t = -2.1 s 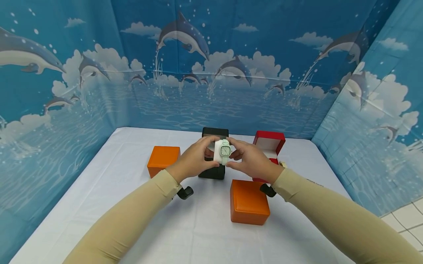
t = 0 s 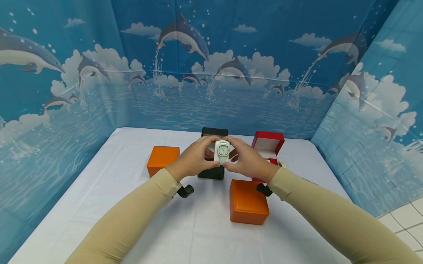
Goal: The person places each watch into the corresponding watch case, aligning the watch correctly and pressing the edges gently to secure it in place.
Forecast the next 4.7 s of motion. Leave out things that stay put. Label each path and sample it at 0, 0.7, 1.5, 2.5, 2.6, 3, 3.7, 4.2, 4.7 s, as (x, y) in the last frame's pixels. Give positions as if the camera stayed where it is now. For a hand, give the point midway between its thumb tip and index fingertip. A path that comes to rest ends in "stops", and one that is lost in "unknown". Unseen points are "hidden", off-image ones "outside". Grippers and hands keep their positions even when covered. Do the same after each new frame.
pale green wristwatch: (223, 151) (222, 150) (220, 152) (215, 151) (215, 152) (215, 153) (213, 157) stops
white watch cushion: (220, 152) (220, 152) (218, 153) (214, 154) (214, 155) (213, 155) (212, 159) stops
left hand: (227, 151) (226, 152) (224, 153) (219, 153) (219, 153) (218, 154) (217, 158) stops
right hand: (227, 153) (226, 152) (226, 154) (224, 155) (224, 156) (224, 157) (223, 163) (223, 166) (222, 167)

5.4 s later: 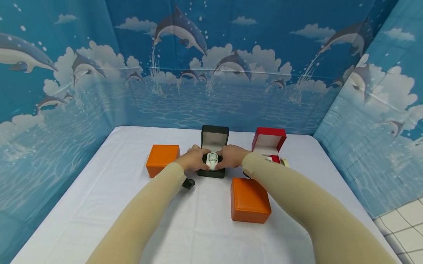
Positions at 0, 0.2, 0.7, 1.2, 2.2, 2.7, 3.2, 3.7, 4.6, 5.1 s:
left hand: (218, 161) (217, 160) (218, 161) (218, 161) (218, 161) (218, 162) (218, 162) (217, 162) (217, 161) (212, 153)

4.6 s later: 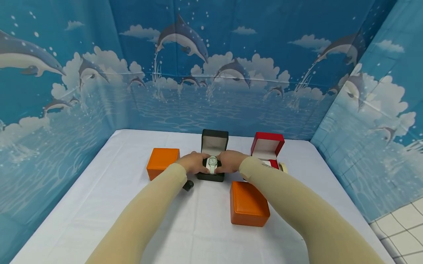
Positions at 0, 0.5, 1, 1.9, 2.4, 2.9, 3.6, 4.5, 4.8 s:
left hand: (217, 164) (212, 156) (211, 132) (213, 132) unknown
right hand: (222, 169) (224, 162) (230, 131) (230, 134) (230, 135) stops

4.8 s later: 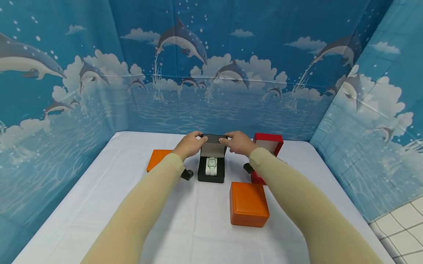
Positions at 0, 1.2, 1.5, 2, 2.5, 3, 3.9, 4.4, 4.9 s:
left hand: (212, 136) (212, 137) (212, 137) (212, 138) (212, 140) (212, 141) (212, 143) stops
right hand: (228, 138) (228, 140) (228, 140) (228, 140) (227, 142) (228, 143) (227, 145) stops

